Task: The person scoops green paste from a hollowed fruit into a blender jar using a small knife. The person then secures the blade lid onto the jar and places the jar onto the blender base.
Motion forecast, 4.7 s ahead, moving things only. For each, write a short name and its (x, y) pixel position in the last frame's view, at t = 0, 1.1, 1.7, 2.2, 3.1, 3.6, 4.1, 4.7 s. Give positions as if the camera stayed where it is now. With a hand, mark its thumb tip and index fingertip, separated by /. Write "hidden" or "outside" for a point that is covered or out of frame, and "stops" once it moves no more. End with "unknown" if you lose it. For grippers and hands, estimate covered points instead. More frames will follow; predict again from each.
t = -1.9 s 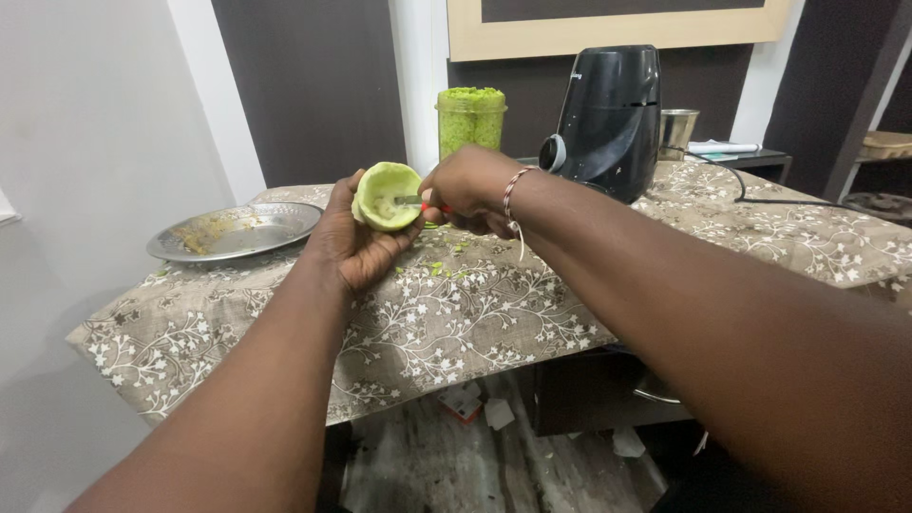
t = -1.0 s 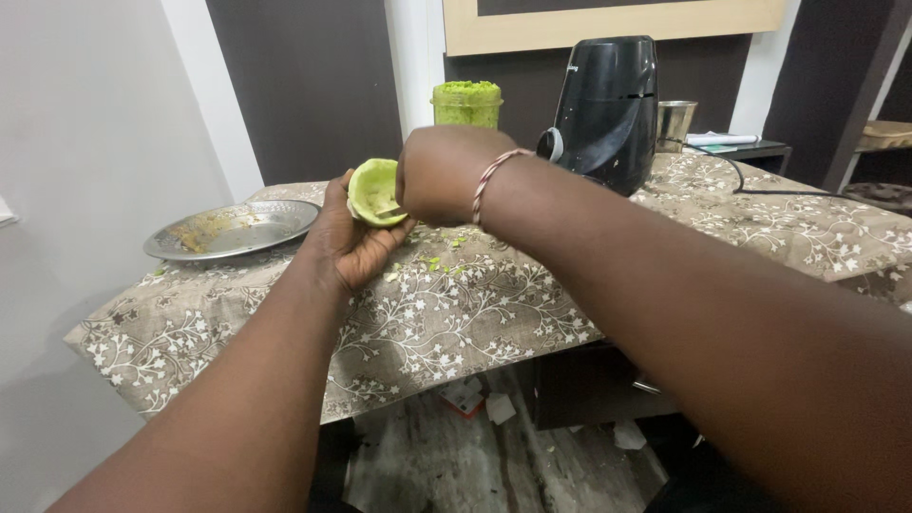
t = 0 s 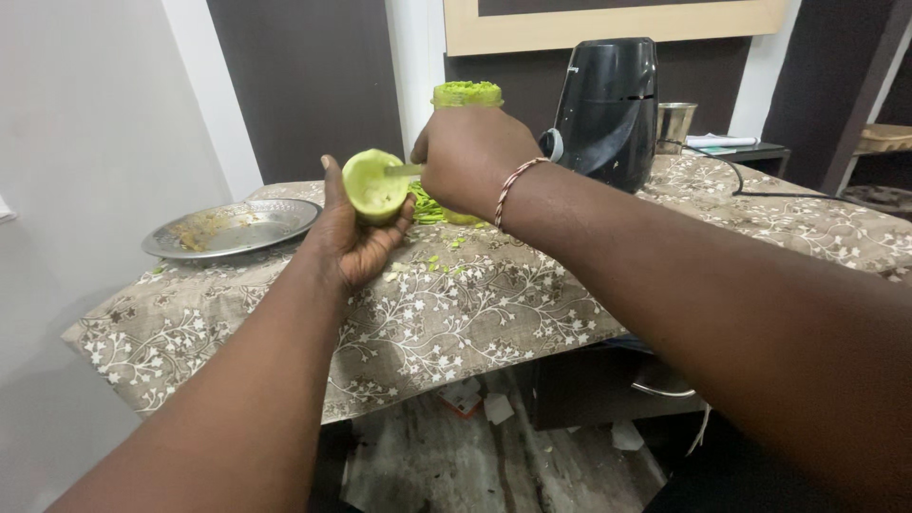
hollowed green fruit: (373, 185) (373, 176) (365, 175) (367, 176) (368, 174) (371, 177) (366, 173) (356, 180)
small red-handled knife: (413, 170) (416, 167) (383, 161) (378, 161) (398, 161) (395, 174) (386, 156) (396, 157)
left hand: (324, 158)/(391, 178) (329, 155)/(385, 185) (326, 155)/(378, 182) (326, 154)/(383, 191) (327, 154)/(381, 186) (330, 155)/(385, 178) (321, 158)/(382, 192) (327, 157)/(390, 197)
right hand: (435, 169)/(420, 165) (436, 166)/(416, 163) (407, 154)/(390, 154) (418, 167)/(426, 150) (407, 158)/(395, 157) (412, 177)/(393, 171) (397, 159)/(388, 149) (386, 192)/(393, 176)

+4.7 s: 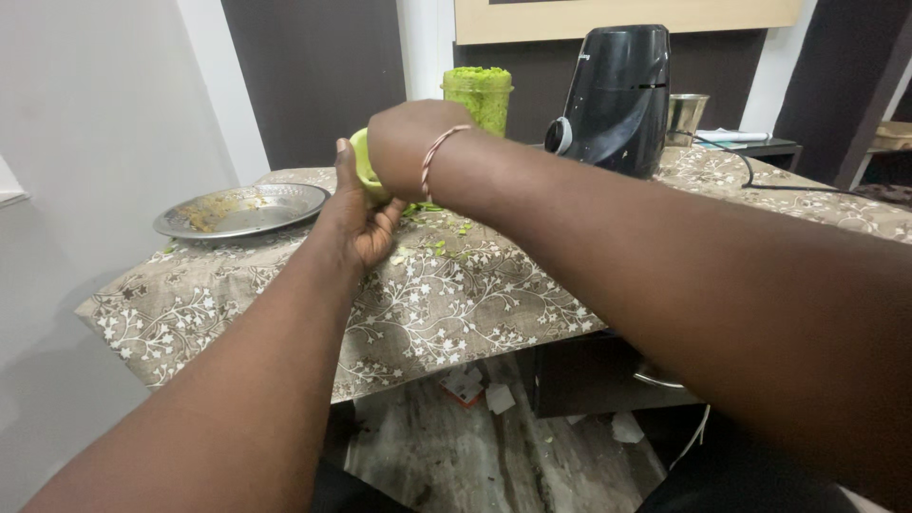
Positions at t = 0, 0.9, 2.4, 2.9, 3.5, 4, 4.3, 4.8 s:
hollowed green fruit: (363, 165) (386, 162) (374, 164) (393, 169) (403, 166) (400, 169) (391, 167) (391, 171)
small red-handled knife: (405, 141) (422, 142) (405, 141) (423, 165) (445, 161) (436, 190) (430, 181) (439, 162)
left hand: (335, 141)/(398, 184) (345, 141)/(392, 166) (333, 146)/(385, 175) (356, 145)/(400, 175) (369, 142)/(363, 173) (367, 144)/(348, 172) (353, 138)/(388, 166) (362, 144)/(396, 165)
right hand: (394, 178)/(401, 161) (449, 130)/(426, 135) (422, 127)/(407, 135) (455, 161)/(422, 167) (455, 150)/(453, 169) (464, 175)/(439, 189) (455, 170)/(431, 177) (468, 163)/(444, 154)

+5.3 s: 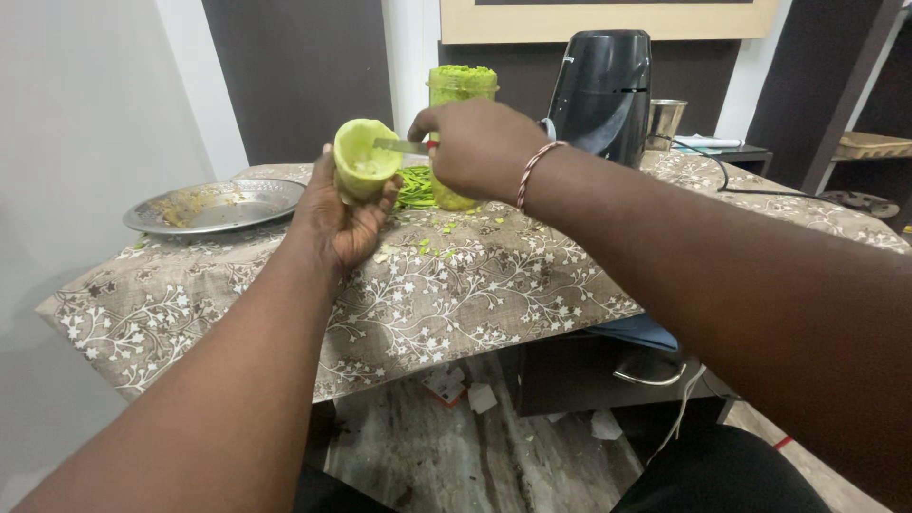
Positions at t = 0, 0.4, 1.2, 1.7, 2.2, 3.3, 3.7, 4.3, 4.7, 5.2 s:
hollowed green fruit: (366, 157) (375, 162) (388, 172) (392, 178) (374, 163) (357, 166) (355, 165) (351, 165) (343, 168) (323, 161)
small red-handled knife: (416, 147) (422, 159) (423, 201) (418, 208) (428, 187) (408, 195) (383, 192) (404, 205) (359, 182) (363, 179)
left hand: (322, 145)/(379, 168) (337, 144)/(381, 167) (347, 152)/(347, 155) (356, 158)/(348, 155) (329, 149)/(383, 172) (300, 163)/(370, 165) (301, 159)/(372, 171) (317, 165)/(369, 162) (321, 173)/(370, 161) (289, 179)/(366, 166)
right hand: (434, 152)/(420, 147) (443, 163)/(430, 157) (434, 193)/(422, 214) (425, 204)/(419, 208) (428, 174)/(410, 186) (396, 187)/(385, 191) (381, 184)/(372, 180) (392, 176)/(374, 186) (373, 173)/(370, 196) (363, 204)/(363, 197)

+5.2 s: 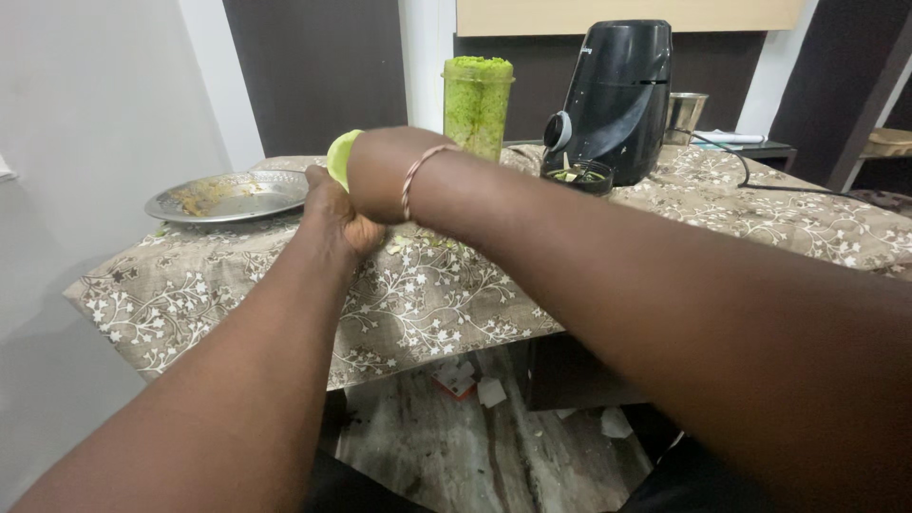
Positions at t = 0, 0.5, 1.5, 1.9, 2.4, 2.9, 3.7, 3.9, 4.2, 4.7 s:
hollowed green fruit: (341, 157) (361, 166) (380, 150) (373, 164) (367, 165) stops
small red-handled knife: (380, 175) (383, 172) (412, 162) (410, 178) (412, 194) (422, 201) (408, 213) (401, 194) (411, 175) (390, 132)
left hand: (307, 174)/(382, 162) (311, 168)/(379, 151) (351, 145)/(390, 146) (340, 148)/(384, 149) (330, 142)/(370, 145) (330, 145)/(381, 143) (338, 138)/(378, 144) (332, 147)/(383, 156) (344, 138)/(379, 149) (327, 144)/(374, 142)
right hand: (379, 200)/(380, 193) (414, 178)/(400, 171) (444, 181)/(450, 196) (438, 185)/(451, 208) (413, 199)/(427, 215) (413, 195)/(407, 196) (396, 194)/(394, 197) (395, 183)/(384, 189) (393, 162)/(373, 162) (419, 145)/(403, 133)

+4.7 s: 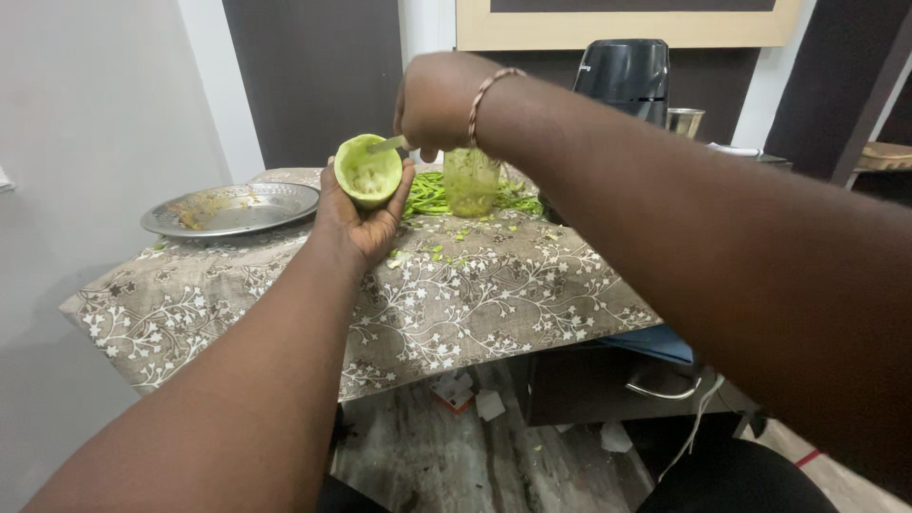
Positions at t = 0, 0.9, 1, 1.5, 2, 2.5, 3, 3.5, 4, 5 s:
hollowed green fruit: (368, 168) (363, 171) (367, 170) (374, 171) (363, 166) (382, 163) (379, 166) (381, 168) (379, 88) (428, 31)
small red-handled knife: (393, 143) (388, 175) (389, 168) (417, 145) (411, 158) (405, 171) (400, 184) (433, 143) (452, 45) outside
left hand: (330, 153)/(376, 151) (337, 152)/(378, 154) (336, 154)/(380, 158) (338, 156)/(383, 157) (339, 153)/(387, 157) (351, 152)/(406, 166) (349, 154)/(398, 164) (353, 155)/(393, 152) (356, 70)/(392, 69) outside/(441, 20)
right hand: (422, 155)/(406, 143) (409, 168)/(387, 166) (401, 167)/(386, 166) (399, 137)/(384, 145) (394, 206)/(390, 208) (421, 229)/(414, 216) (453, 175)/(409, 183) (457, 162)/(443, 143) (472, 44)/(467, 55) outside

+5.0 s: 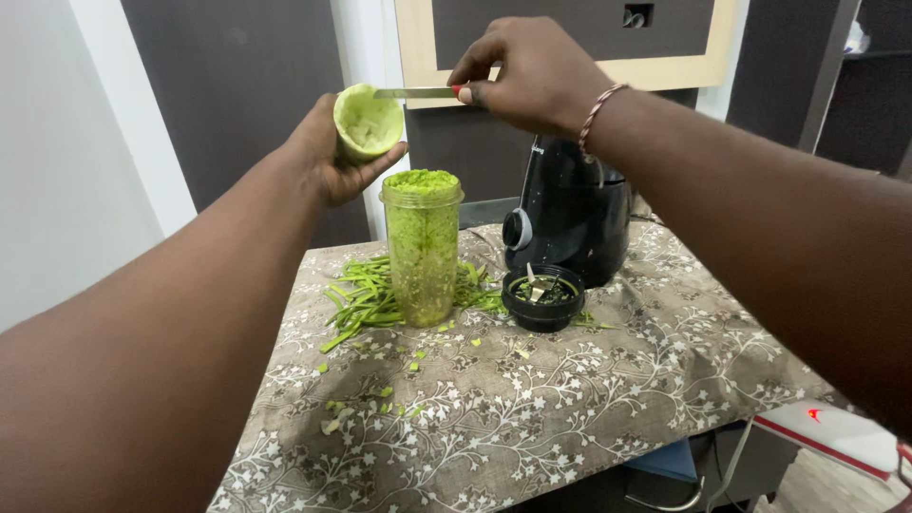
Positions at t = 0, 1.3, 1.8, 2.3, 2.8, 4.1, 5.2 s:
hollowed green fruit: (368, 123) (404, 113) (420, 118) (415, 112) (416, 132) (420, 137) (418, 123)
small red-handled knife: (442, 93) (453, 131) (467, 138) (472, 117) (450, 147) (459, 133) (453, 128)
left hand: (347, 94)/(381, 110) (390, 65)/(414, 99) (410, 72)/(429, 105) (399, 67)/(420, 110) (399, 90)/(427, 125) (409, 97)/(433, 131) (392, 87)/(431, 121)
right hand: (463, 92)/(463, 79) (462, 129)/(463, 117) (479, 141)/(475, 130) (483, 124)/(483, 116) (472, 146)/(468, 144) (467, 135)/(461, 126) (458, 131)/(456, 124)

